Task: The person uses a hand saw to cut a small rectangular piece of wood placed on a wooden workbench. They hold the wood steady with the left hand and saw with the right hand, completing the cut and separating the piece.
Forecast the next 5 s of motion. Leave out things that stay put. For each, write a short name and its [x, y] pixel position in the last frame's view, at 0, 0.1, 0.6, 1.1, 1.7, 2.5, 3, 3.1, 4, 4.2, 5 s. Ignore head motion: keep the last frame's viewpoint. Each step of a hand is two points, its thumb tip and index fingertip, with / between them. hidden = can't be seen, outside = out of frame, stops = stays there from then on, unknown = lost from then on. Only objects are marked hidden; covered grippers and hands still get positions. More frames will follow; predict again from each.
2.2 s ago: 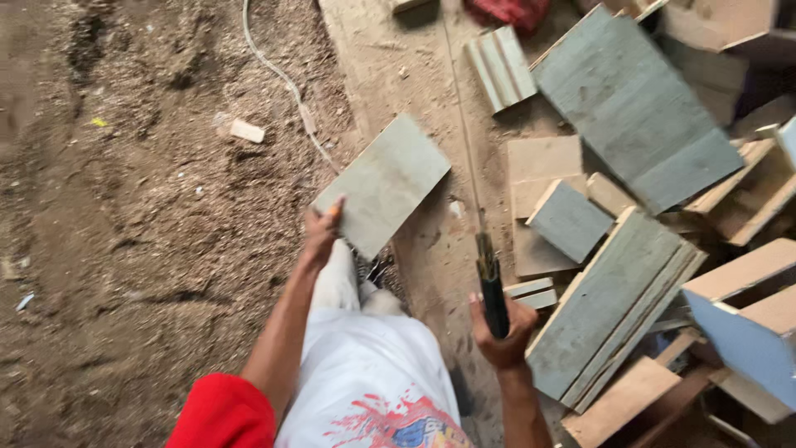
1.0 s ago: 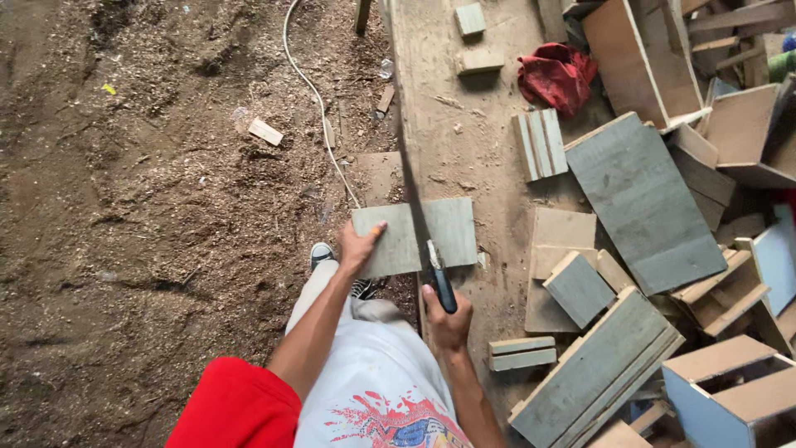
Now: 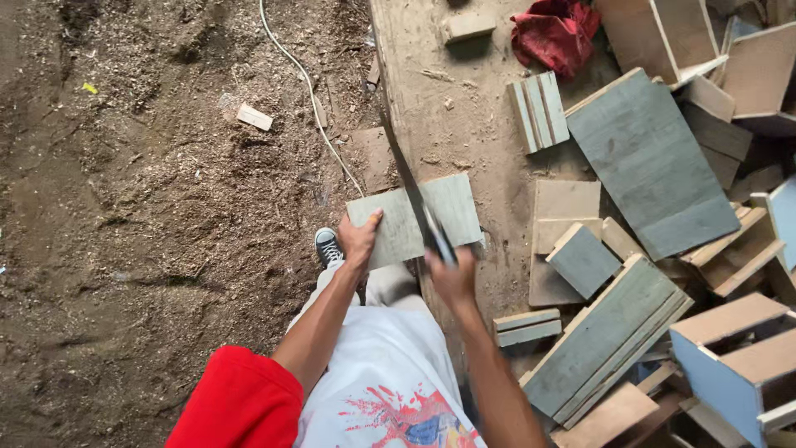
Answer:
hand saw with black handle: [418, 203] [412, 183] [444, 265] [453, 272] [404, 184] [417, 199] [411, 204] [411, 203] [437, 265] [439, 260] [424, 237]
small gray rectangular wooden board: [414, 220] [411, 221] [415, 226] [416, 233] [416, 233] [422, 238] [422, 254] [418, 254] [419, 246] stops
left hand: [380, 211]/[365, 213] [377, 211]/[362, 214] [381, 215]/[365, 214] [383, 223]/[367, 221] [385, 222]/[369, 222] [388, 231]/[373, 230] [389, 243]/[371, 242] [386, 241]/[370, 242] [386, 234]/[370, 234] [386, 235]/[371, 236] [385, 233]/[377, 231]
right hand: [429, 249]/[432, 266] [421, 224]/[431, 237] [462, 334]/[470, 343] [487, 338]/[497, 325] [419, 215]/[427, 204] [439, 251]/[449, 242] [432, 245]/[443, 233] [431, 245]/[446, 236] [454, 319]/[463, 338] [455, 303]/[467, 324] [444, 278]/[450, 295]

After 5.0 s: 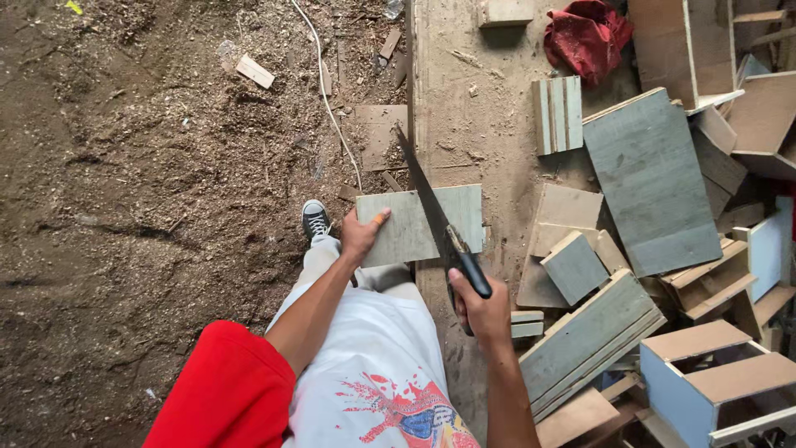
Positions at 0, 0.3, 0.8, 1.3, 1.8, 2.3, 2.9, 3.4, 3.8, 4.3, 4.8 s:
hand saw with black handle: [439, 224] [465, 272] [423, 180] [447, 250] [445, 251] [417, 166] [433, 204] [437, 199] [453, 185] [430, 209] [431, 214]
small gray rectangular wooden board: [420, 224] [418, 224] [419, 223] [419, 221] [422, 216] [421, 217] [430, 245] [434, 246] [417, 233] stops
left hand: [389, 210]/[380, 206] [386, 209]/[379, 204] [386, 210]/[373, 205] [388, 208]/[375, 200] [389, 206]/[375, 199] [389, 204]/[374, 198] [395, 227]/[378, 222] [397, 227]/[383, 220] [383, 221]/[371, 223] [391, 216]/[377, 209] [390, 219]/[376, 212]
right hand: [454, 269]/[457, 286] [489, 332]/[496, 357] [431, 216]/[434, 230] [457, 302]/[464, 320] [459, 317]/[463, 335] [422, 208]/[431, 222] [437, 257]/[445, 274] [452, 241]/[455, 253] [459, 254]/[464, 274] [440, 258]/[443, 274] [439, 262]/[443, 275]

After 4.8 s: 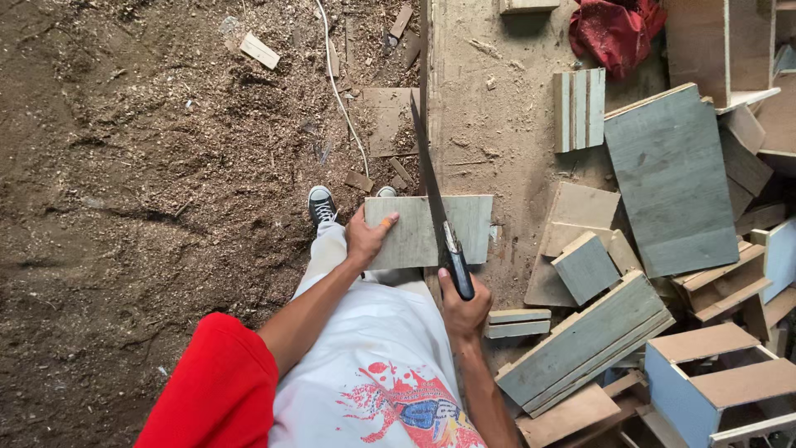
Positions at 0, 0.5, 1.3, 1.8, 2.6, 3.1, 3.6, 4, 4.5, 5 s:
hand saw with black handle: [438, 212] [436, 206] [464, 268] [440, 217] [464, 247] [445, 206] [439, 214] stops
right hand: [444, 269]/[448, 282] [441, 264]/[445, 283] [488, 336]/[504, 317] [463, 258]/[477, 242] [497, 286]/[511, 269] [463, 233]/[475, 221] [546, 253]/[553, 221] [543, 284]/[599, 223] [539, 289]/[597, 227] [537, 291]/[592, 224]

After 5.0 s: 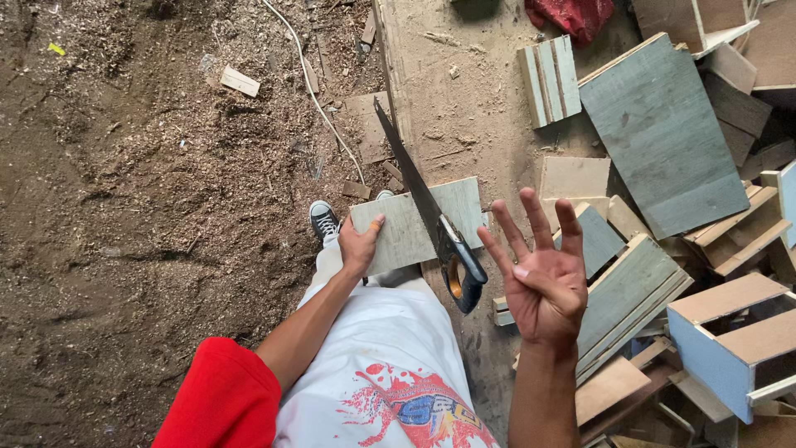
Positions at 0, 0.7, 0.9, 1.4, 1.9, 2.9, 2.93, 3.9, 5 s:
hand saw with black handle: [429, 212] [429, 212] [429, 212] [432, 212] [425, 207] [426, 202] [426, 202] [459, 244] [437, 220]
right hand: [519, 276]/[561, 201] [506, 286]/[557, 225] [511, 290]/[557, 219] [456, 294]/[472, 264] [430, 273]/[442, 260] [452, 243]/[448, 213] [451, 243]/[447, 213] [486, 281]/[478, 250] [454, 233]/[463, 208]

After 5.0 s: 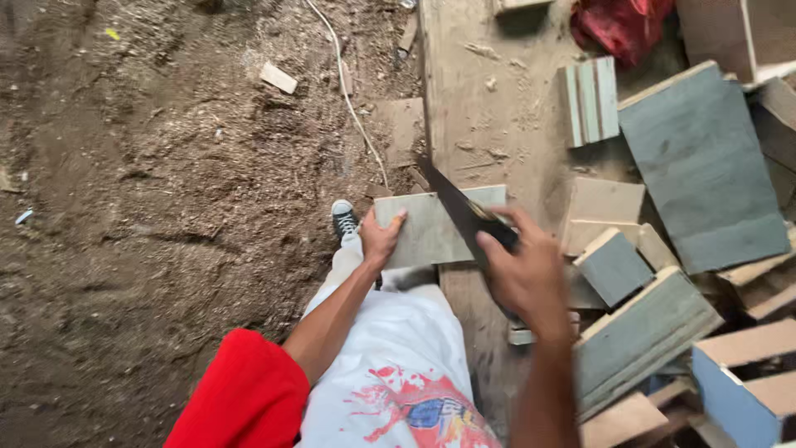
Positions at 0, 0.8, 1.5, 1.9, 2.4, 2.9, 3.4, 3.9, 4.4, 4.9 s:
hand saw with black handle: [466, 221] [512, 259] [475, 202] [482, 184] [491, 193] [457, 214] [458, 218] [453, 227] [461, 240] [452, 199]
small gray rectangular wooden board: [440, 227] [440, 223] [455, 219] [463, 177] [475, 170] [445, 221] stops
left hand: [406, 207]/[394, 201] [406, 207]/[394, 203] [415, 206]/[401, 200] [416, 188]/[405, 179] [428, 177]/[414, 170] [406, 198]/[395, 203] [401, 197]/[392, 203] [399, 195]/[389, 204] stops
right hand: [484, 234]/[495, 210] [563, 254]/[545, 259] [501, 197]/[496, 194] [528, 246]/[518, 235] [514, 280]/[515, 264] [483, 260]/[475, 255] [487, 262]/[478, 255] [481, 273]/[473, 267] [495, 288]/[485, 282] [478, 204]/[472, 203]

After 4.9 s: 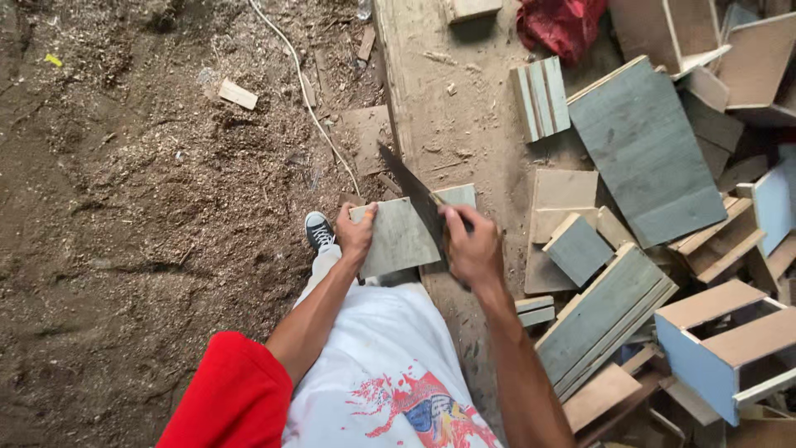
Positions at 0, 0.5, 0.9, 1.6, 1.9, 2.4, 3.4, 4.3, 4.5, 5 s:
hand saw with black handle: [425, 207] [420, 208] [425, 214] [435, 228] [473, 268] [439, 234] [449, 249] [456, 248] [428, 227] [446, 251]
left hand: [375, 203]/[362, 213] [375, 202]/[362, 211] [375, 200]/[361, 210] [389, 204]/[360, 201] [390, 208]/[362, 203] [391, 213]/[364, 208] [393, 221]/[363, 214] stops
right hand: [451, 209]/[445, 209] [442, 230]/[436, 228] [446, 242]/[440, 235] [463, 244]/[457, 238] [510, 282]/[494, 288] [467, 236]/[459, 233] [476, 254]/[470, 250] [476, 243]/[469, 245] [447, 227]/[440, 225] [477, 248]/[467, 249]

